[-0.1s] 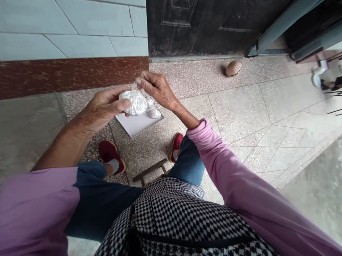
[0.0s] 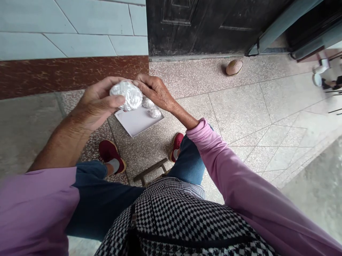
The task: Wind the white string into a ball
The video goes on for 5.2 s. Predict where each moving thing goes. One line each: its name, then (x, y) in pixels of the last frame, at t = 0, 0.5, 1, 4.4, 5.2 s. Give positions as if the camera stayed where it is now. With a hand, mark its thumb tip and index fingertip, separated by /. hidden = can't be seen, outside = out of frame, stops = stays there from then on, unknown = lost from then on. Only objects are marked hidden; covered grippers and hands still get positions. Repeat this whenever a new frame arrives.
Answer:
large white string ball: (127, 95) (111, 81) (127, 96) (123, 87) (134, 114)
left hand: (129, 101)/(126, 87) (113, 85)/(102, 77) (127, 99)/(128, 89) (127, 91)/(123, 83) (140, 100)/(139, 85)
right hand: (124, 82)/(138, 95) (106, 91)/(131, 107) (118, 84)/(137, 96) (118, 89)/(132, 81) (128, 115)/(138, 110)

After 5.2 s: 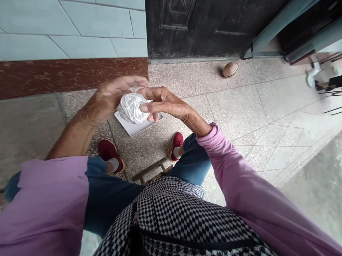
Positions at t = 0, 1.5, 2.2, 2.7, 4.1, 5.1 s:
large white string ball: (134, 108) (137, 109) (142, 83) (141, 80) (136, 102) (156, 69)
left hand: (139, 96)/(139, 83) (135, 92)/(126, 92) (143, 102)/(137, 106) (145, 99)/(136, 104) (135, 90)/(126, 92) (142, 106)/(140, 113)
right hand: (128, 107)/(138, 106) (133, 112)/(128, 89) (137, 89)/(137, 66) (131, 89)/(130, 74) (135, 108)/(125, 94) (152, 81)/(149, 58)

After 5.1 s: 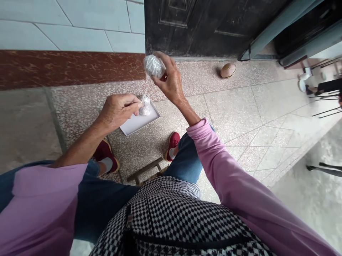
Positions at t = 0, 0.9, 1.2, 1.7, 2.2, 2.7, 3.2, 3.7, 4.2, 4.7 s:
large white string ball: (154, 67) (142, 86) (136, 94) (169, 58) (209, 36) (149, 73) (150, 68) (143, 77) (134, 84) (138, 82)
small white string ball: (145, 111) (145, 111) (145, 111) (145, 111) (139, 112) (134, 116) stops
left hand: (138, 105)/(137, 112) (134, 93)/(123, 88) (142, 91)/(129, 88) (142, 99)/(141, 103) (140, 116)/(143, 113) (153, 91)/(147, 73) (143, 93)/(143, 97) (149, 95)/(140, 101) (142, 88)/(125, 98) (145, 98)/(137, 104)

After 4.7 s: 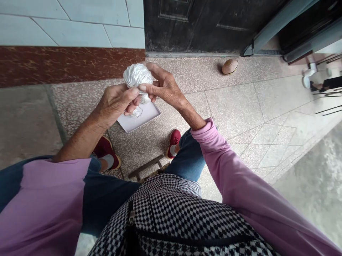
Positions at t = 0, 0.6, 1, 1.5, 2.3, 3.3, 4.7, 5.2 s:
large white string ball: (138, 78) (141, 96) (132, 106) (129, 105) (148, 68) (129, 109) (136, 109) (139, 79)
left hand: (145, 93)/(136, 100) (132, 97)/(135, 101) (130, 93)/(123, 91) (135, 82)/(126, 90) (139, 96)/(137, 98) (133, 92)/(125, 91) (132, 96)/(129, 95) (138, 97)/(132, 101)
right hand: (123, 84)/(127, 69) (146, 103)/(129, 84) (134, 114)/(119, 89) (126, 116)/(120, 96) (141, 103)/(123, 67) (126, 122)/(115, 95) (133, 118)/(122, 87) (132, 87)/(135, 66)

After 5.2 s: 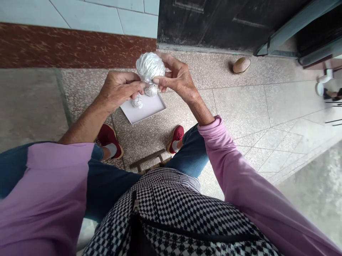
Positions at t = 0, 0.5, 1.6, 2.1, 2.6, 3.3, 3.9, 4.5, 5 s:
large white string ball: (150, 68) (153, 67) (143, 101) (168, 58) (155, 97) (142, 89) (143, 68) (140, 108) (133, 90)
left hand: (147, 87)/(140, 91) (142, 90)/(140, 96) (146, 87)/(137, 87) (155, 90)/(153, 96) (145, 91)/(145, 93) (144, 80)/(136, 77) (136, 86)/(134, 93) (135, 94)/(131, 94) (137, 76)/(130, 76)
right hand: (143, 76)/(146, 55) (148, 71)/(150, 56) (143, 108)/(131, 77) (165, 71)/(167, 43) (157, 104)/(147, 95) (136, 95)/(130, 93) (141, 78)/(137, 54) (145, 113)/(133, 100) (131, 99)/(124, 72)

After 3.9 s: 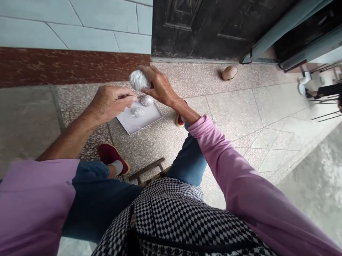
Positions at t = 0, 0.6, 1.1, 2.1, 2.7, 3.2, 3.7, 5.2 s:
large white string ball: (139, 80) (138, 118) (131, 102) (141, 107) (135, 106) (154, 64) (143, 101) (152, 73)
left hand: (134, 98)/(132, 104) (133, 106)/(129, 105) (135, 89)/(128, 89) (134, 102)/(135, 105) (137, 95)/(133, 93) (141, 100)/(141, 104) (134, 105)/(133, 108) (139, 101)/(143, 104)
right hand: (138, 90)/(133, 68) (144, 122)/(131, 111) (131, 111)/(122, 86) (151, 107)/(132, 98) (132, 116)/(126, 95) (148, 76)/(149, 50) (138, 112)/(134, 99) (150, 86)/(144, 61)

